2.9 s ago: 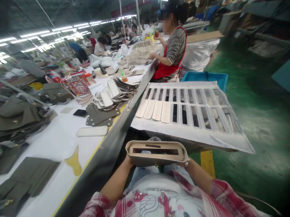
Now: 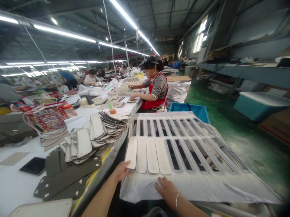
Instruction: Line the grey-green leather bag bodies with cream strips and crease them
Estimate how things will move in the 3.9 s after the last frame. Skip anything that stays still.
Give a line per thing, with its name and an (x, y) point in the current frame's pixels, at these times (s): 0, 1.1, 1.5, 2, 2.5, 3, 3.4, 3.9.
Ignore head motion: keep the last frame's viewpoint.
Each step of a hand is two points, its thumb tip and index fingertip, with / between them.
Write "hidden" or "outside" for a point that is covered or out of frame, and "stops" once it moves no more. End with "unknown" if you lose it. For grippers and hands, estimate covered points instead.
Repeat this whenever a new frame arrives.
cream strip with dark divider: (131, 153) (127, 137) (124, 130) hidden outside outside outside outside
left hand: (130, 161)/(131, 161) (122, 146)/(123, 144) (117, 160)/(117, 162) unknown
right hand: (162, 189)/(155, 184) (157, 197)/(149, 181) (152, 177)/(153, 163) unknown

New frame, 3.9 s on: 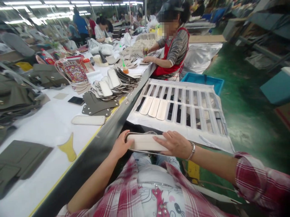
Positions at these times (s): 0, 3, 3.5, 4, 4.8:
grey-green leather bag body: (147, 147) (154, 145) (153, 147) (149, 146) (151, 144)
cream strip with dark divider: (147, 142) (155, 139) (153, 141) (149, 143) (152, 141)
left hand: (132, 139)/(129, 131) (151, 147)/(151, 140) (128, 136)/(124, 144) (130, 139)/(125, 146) (123, 130)/(124, 140)

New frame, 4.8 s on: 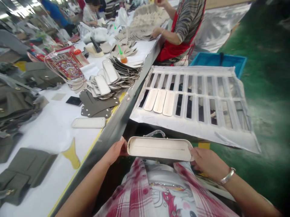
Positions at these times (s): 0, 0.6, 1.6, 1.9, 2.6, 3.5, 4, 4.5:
left hand: (125, 138)/(127, 149) (131, 145)/(129, 152) (134, 146)/(128, 152) stops

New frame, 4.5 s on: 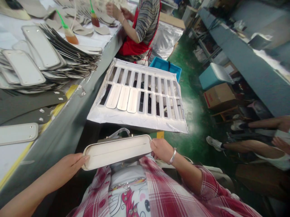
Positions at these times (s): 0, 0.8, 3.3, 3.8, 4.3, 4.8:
grey-green leather bag body: (117, 154) (125, 151) (116, 149) (124, 151) (122, 152) (126, 159)
cream strip with dark divider: (117, 152) (125, 148) (116, 150) (124, 149) (122, 152) (127, 157)
left hand: (91, 156)/(82, 166) (85, 154)/(82, 163) (93, 150)/(85, 156) (89, 154)/(82, 159) (96, 151)/(97, 147) (135, 144)/(142, 141)
right hand: (152, 142)/(152, 150) (151, 141)/(153, 150) (146, 141)/(154, 143) (147, 143)/(154, 146) (149, 144)/(153, 141) (148, 141)/(143, 141)

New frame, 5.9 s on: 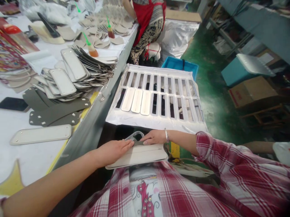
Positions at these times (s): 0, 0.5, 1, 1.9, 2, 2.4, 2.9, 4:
cream strip with dark divider: (137, 156) (136, 156) (136, 154) (136, 155) (136, 155) (134, 154) (135, 153) (133, 151)
left hand: (122, 150)/(133, 145) (106, 154)/(118, 144) (111, 153)/(121, 145) (151, 167)/(152, 168) (151, 166)/(152, 167) (151, 161)/(149, 161) (142, 161)/(141, 158) (122, 162)/(121, 161)
right hand: (144, 144)/(139, 144) (118, 147)/(115, 147) (141, 143)/(136, 141) (164, 164)/(162, 165) (164, 162)/(163, 163) (160, 157)/(165, 170) (152, 155)/(148, 168) unknown

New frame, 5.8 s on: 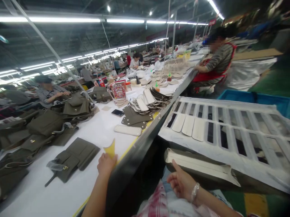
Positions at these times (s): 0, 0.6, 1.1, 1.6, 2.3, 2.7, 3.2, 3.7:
grey-green leather bag body: (202, 171) (203, 175) (209, 170) (198, 166) (190, 168) (195, 166) (196, 167) (201, 170)
cream strip with dark divider: (202, 167) (204, 170) (216, 169) (199, 164) (190, 168) (195, 166) (197, 167) (202, 168)
yellow plastic creasing tool: (110, 150) (171, 165) (263, 188) (238, 175) (233, 169) (240, 168) (239, 166) (246, 166)
right hand: (172, 162)/(168, 182) (180, 172)/(177, 177) (256, 169)/(250, 180) (226, 159)/(231, 168) (216, 156)/(223, 163) (215, 157)/(221, 163) (217, 158)/(221, 163) (225, 162)/(230, 166)

